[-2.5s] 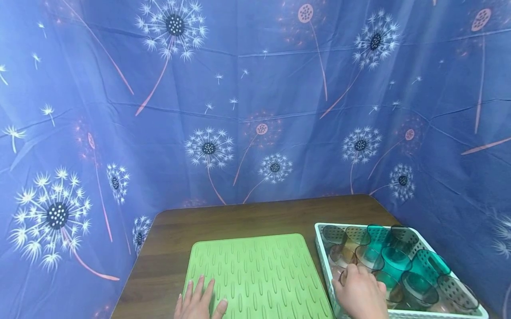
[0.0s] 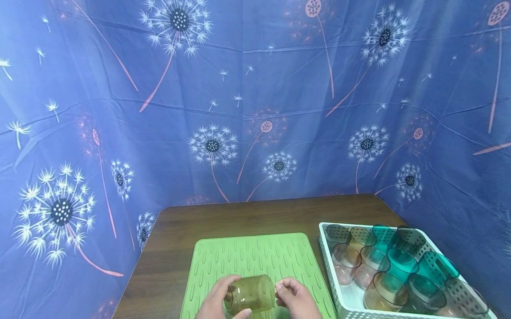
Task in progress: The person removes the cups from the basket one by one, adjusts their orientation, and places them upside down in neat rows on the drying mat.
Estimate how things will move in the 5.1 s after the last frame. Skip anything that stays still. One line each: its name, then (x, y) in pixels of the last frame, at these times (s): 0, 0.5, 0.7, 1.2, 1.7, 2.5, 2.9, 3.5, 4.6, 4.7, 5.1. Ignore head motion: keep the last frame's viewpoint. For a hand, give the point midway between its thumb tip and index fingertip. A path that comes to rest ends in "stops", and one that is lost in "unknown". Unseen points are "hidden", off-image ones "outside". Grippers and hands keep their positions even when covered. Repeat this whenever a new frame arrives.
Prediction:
amber plastic cup: (250, 296) (220, 257) (217, 249) (219, 248) (218, 247) stops
amber plastic cup: (385, 294) (385, 294) (385, 294) (385, 294) (385, 294) (385, 294) hidden hidden (375, 291) (372, 290) (373, 285)
left hand: (246, 298) (218, 252) (216, 242) (222, 240) (222, 238) (220, 236) (220, 234) (224, 246) (229, 257) (229, 257) (234, 261)
right hand: (278, 293) (286, 289) (287, 291) (290, 289) (291, 287) (342, 263) (359, 267) (367, 273) (377, 292) (376, 291) (386, 288)

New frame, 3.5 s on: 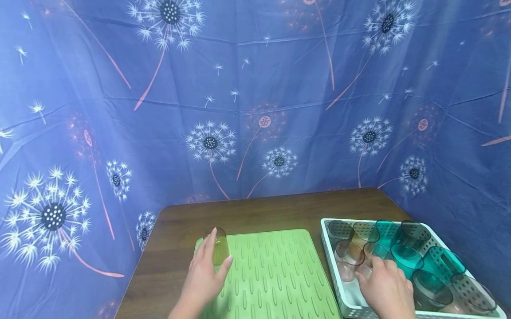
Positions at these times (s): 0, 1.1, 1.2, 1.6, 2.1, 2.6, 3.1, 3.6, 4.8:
amber plastic cup: hidden (378, 290) (375, 289) (377, 285) (388, 269) (340, 248) (286, 271) (272, 283) (244, 246)
left hand: (223, 246) (228, 257) (228, 257) (233, 261) (233, 262) (235, 263) (255, 273) (271, 285) (251, 245)
right hand: (370, 271) (381, 290) (380, 289) (389, 287) (409, 271) (363, 254) (307, 275) (292, 286) (298, 293)

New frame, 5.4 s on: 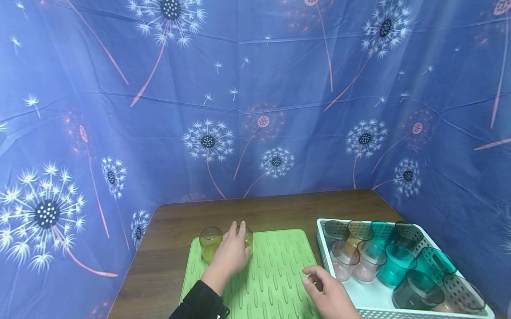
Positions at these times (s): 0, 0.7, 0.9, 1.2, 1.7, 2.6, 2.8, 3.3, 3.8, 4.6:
clear pink plastic cup: (344, 260) (344, 260) (344, 260) (344, 260) (345, 257) (347, 256) (341, 254) (302, 268) (280, 282) (274, 272)
left hand: (247, 237) (249, 239) (249, 240) (249, 244) (250, 254) (253, 259) (255, 261) (267, 267) (277, 278) (279, 273)
right hand: (305, 282) (348, 264) (349, 265) (347, 270) (344, 271) (358, 262) (357, 259) (324, 270) (299, 284) (306, 278)

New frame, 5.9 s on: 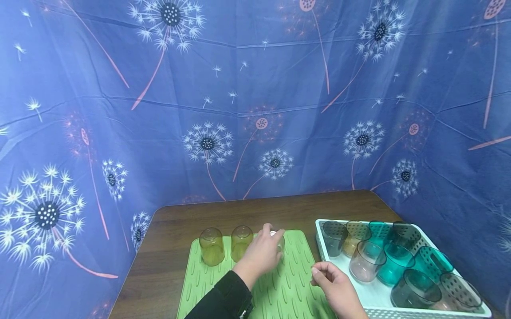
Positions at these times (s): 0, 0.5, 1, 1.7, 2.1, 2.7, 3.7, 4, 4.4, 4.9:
clear pink plastic cup: (367, 261) (367, 261) (367, 261) (367, 261) (367, 261) (351, 245) (347, 243) (345, 245) (343, 242) (343, 229)
left hand: (285, 244) (283, 242) (284, 243) (277, 249) (275, 255) stops
right hand: (315, 274) (314, 274) (321, 268) (381, 249) (372, 250) (364, 262) (367, 259) (368, 257) (367, 255) (371, 246)

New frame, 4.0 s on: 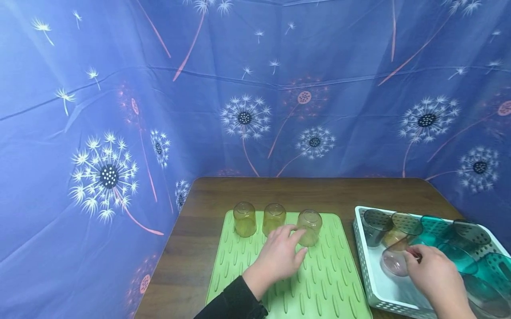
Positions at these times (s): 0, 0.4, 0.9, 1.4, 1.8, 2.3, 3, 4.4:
clear pink plastic cup: (398, 257) (397, 254) (402, 244) (364, 238) (330, 250) (326, 254) (344, 235) (339, 232)
left hand: (308, 242) (308, 242) (308, 243) (316, 245) (328, 251) (329, 255) (355, 238) (345, 234)
right hand: (414, 257) (414, 255) (420, 247) (389, 244) (353, 253) (348, 255) (401, 245) (410, 251)

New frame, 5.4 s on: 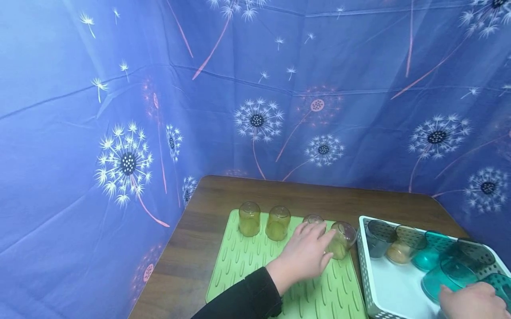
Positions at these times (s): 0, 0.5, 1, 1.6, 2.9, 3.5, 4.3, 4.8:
smoky gray plastic cup: hidden hidden (454, 267) (363, 252) (266, 245) (252, 243) stops
left hand: (337, 245) (331, 247) (325, 244) (331, 248) (271, 240) (257, 241) stops

